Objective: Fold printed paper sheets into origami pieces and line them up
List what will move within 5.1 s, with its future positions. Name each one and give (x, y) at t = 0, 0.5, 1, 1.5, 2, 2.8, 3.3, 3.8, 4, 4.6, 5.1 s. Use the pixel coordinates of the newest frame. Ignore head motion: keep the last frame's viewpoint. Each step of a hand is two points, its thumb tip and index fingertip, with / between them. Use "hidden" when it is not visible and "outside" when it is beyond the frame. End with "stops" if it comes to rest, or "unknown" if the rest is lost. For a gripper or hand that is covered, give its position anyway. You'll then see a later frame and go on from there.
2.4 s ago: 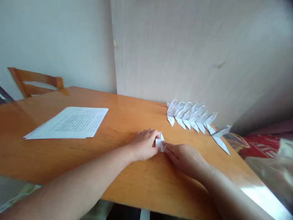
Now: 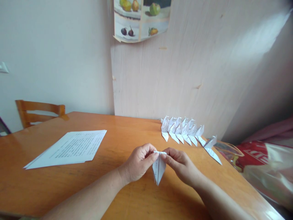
folded printed paper origami bird: (159, 167) (161, 177) (159, 174) (159, 176) (161, 171) (161, 171) (158, 165) (154, 157) (154, 156) (157, 146) (157, 144)
left hand: (159, 154)/(156, 159) (161, 158)/(156, 163) (159, 157)/(156, 161) (158, 159)/(155, 163) (156, 156)/(155, 161) (158, 154)/(155, 160) (156, 150)/(153, 156) (153, 146)/(150, 151) (153, 145)/(149, 151) (151, 143)/(149, 147) (159, 151)/(158, 151)
right hand: (163, 156)/(162, 162) (162, 157)/(167, 168) (161, 154)/(166, 165) (160, 155)/(164, 165) (162, 154)/(165, 163) (158, 156)/(159, 168) (157, 159)/(163, 169) (157, 159)/(161, 171) (157, 160)/(161, 170) (153, 157)/(149, 156) (159, 149)/(157, 156)

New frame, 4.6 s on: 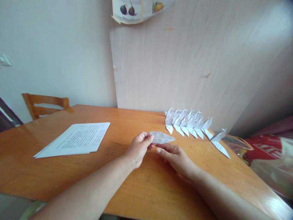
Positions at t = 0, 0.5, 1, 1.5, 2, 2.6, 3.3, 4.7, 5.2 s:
folded printed paper origami bird: (161, 138) (161, 136) (164, 138) (163, 140) (163, 141) (162, 143) (158, 147) (158, 146) (160, 149)
left hand: (155, 135)/(153, 139) (163, 144)/(162, 144) (164, 145)/(163, 147) (162, 144)/(164, 147) (162, 143)/(162, 149) (161, 143)/(156, 148) (159, 141)/(157, 147) (160, 141)/(161, 140) (157, 151)/(155, 140)
right hand: (157, 149)/(152, 148) (163, 142)/(160, 148) (166, 141)/(165, 149) (166, 140)/(166, 149) (167, 141)/(165, 149) (166, 141)/(165, 150) (162, 151)/(166, 158) (163, 149)/(164, 145) (162, 149)/(165, 152)

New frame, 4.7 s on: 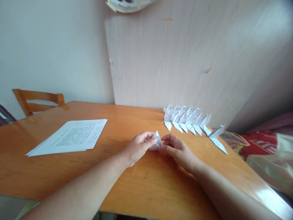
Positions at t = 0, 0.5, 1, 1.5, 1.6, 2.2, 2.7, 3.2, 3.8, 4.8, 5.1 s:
folded printed paper origami bird: (156, 142) (158, 146) (157, 158) (156, 158) (156, 158) (157, 156) (157, 157) (157, 157) (157, 156) stops
left hand: (158, 138)/(159, 137) (154, 148)/(153, 137) (154, 157)/(157, 142) (155, 157)/(157, 144) (154, 157)/(157, 145) (157, 147)/(155, 151) (157, 145)/(155, 152) (157, 146)/(154, 153) (156, 146)/(158, 148) (156, 146)/(158, 146) (155, 148)/(158, 146)
right hand: (161, 145)/(162, 142) (160, 145)/(163, 148) (159, 155)/(164, 155) (159, 157)/(163, 156) (160, 156)/(164, 156) (161, 149)/(163, 153) (163, 148)/(163, 152) (163, 148)/(164, 153) (162, 149)/(161, 151) (162, 149)/(160, 150) (161, 151)/(163, 152)

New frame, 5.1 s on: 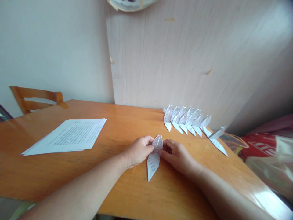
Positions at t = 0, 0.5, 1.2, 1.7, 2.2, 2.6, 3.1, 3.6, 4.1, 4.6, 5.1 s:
folded printed paper origami bird: (155, 156) (155, 156) (154, 156) (153, 155) (154, 153) (155, 152) (156, 161) (156, 164) (155, 165) (158, 166) (158, 166)
left hand: (155, 149)/(158, 147) (150, 151)/(155, 143) (154, 150)/(159, 146) (156, 147)/(158, 148) (154, 145)/(153, 141) (152, 147)/(155, 142) (159, 145)/(158, 149) (159, 144)/(159, 148) (160, 147)/(159, 147) (158, 150)/(156, 151) (159, 149)/(157, 150)
right hand: (161, 152)/(163, 153) (159, 156)/(163, 155) (158, 157)/(164, 155) (160, 154)/(164, 156) (163, 156)/(160, 158) (164, 153)/(162, 156) (161, 149)/(161, 152) (162, 150)/(163, 154) (157, 155)/(160, 157) stops

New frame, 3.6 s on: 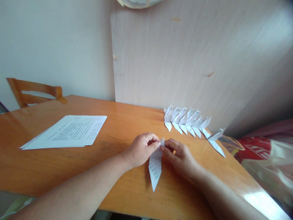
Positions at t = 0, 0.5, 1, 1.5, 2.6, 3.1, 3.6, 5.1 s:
right hand: (162, 149)/(164, 153) (157, 154)/(161, 156) (159, 153)/(161, 157) stops

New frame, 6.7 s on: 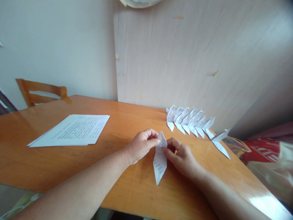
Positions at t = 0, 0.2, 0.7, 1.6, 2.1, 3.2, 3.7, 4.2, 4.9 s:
folded printed paper origami bird: (160, 158) (162, 158) (161, 156) (162, 148) (162, 149) (162, 149) (162, 148) (161, 150) (159, 158)
left hand: (160, 141)/(160, 140) (163, 141)/(161, 141) (153, 140)/(156, 141) (159, 152)/(152, 146) (160, 154)/(153, 147) (158, 154)/(156, 150) (161, 154)/(157, 150) (160, 151)/(161, 149) (160, 147)/(160, 144)
right hand: (163, 149)/(165, 151) (164, 149)/(164, 149) (168, 148)/(166, 144) (172, 149)/(169, 149) (171, 150)/(168, 150) (170, 150)/(168, 151) (174, 144)/(171, 144) (171, 148)/(168, 148) (166, 152)/(167, 151)

